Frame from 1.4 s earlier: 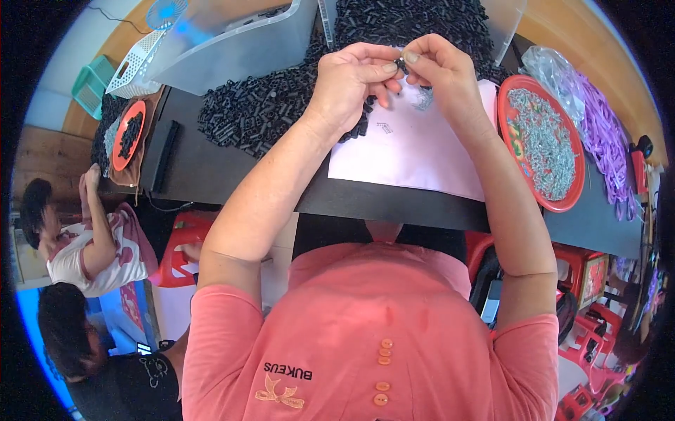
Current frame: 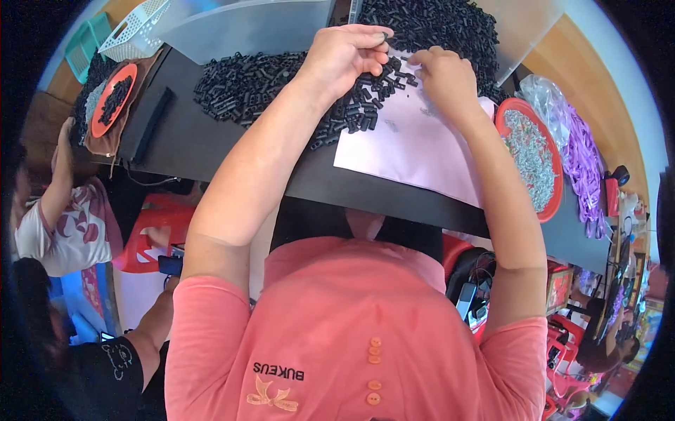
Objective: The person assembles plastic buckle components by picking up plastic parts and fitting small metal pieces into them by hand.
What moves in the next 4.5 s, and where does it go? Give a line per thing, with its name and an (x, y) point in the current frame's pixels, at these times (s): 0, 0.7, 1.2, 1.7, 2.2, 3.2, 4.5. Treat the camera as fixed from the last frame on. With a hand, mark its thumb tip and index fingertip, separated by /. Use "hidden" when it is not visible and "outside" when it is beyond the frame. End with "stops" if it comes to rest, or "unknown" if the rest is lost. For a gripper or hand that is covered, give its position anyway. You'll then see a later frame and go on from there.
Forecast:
small black plastic buckle piece: (386, 37) (392, 46) (396, 49) (408, 62) (410, 69) (411, 72) (405, 60)
left hand: (381, 37)/(389, 35) (384, 45)/(391, 44) (389, 49)/(394, 50) (402, 63)/(405, 65) (408, 70)/(407, 70) (410, 72)/(411, 74) (402, 63)/(399, 65)
right hand: (422, 72)/(414, 65) (415, 61)/(413, 59) (416, 63)/(417, 61) (416, 68)/(417, 64) (422, 68)/(417, 58) (417, 68)/(416, 64) (395, 78)/(404, 64)

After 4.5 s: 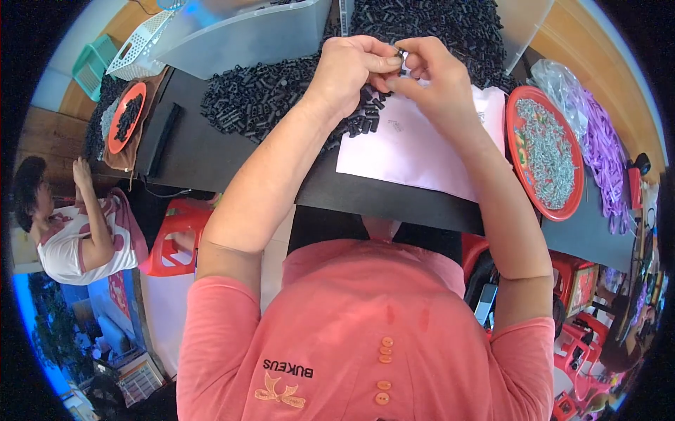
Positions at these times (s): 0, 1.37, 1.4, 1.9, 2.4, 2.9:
small metal spring: hidden (423, 81) (423, 81) (441, 68) (456, 65) (439, 76)
left hand: (398, 59)/(397, 61) (388, 115)/(388, 109) (387, 117)/(387, 111) (430, 69)/(427, 79) (423, 86)/(425, 84) (433, 92)/(429, 85)
right hand: (394, 75)/(401, 59) (432, 86)/(430, 81) (430, 90)/(429, 84) (450, 69)/(442, 63) (466, 70)/(459, 67) (444, 77)/(444, 72)

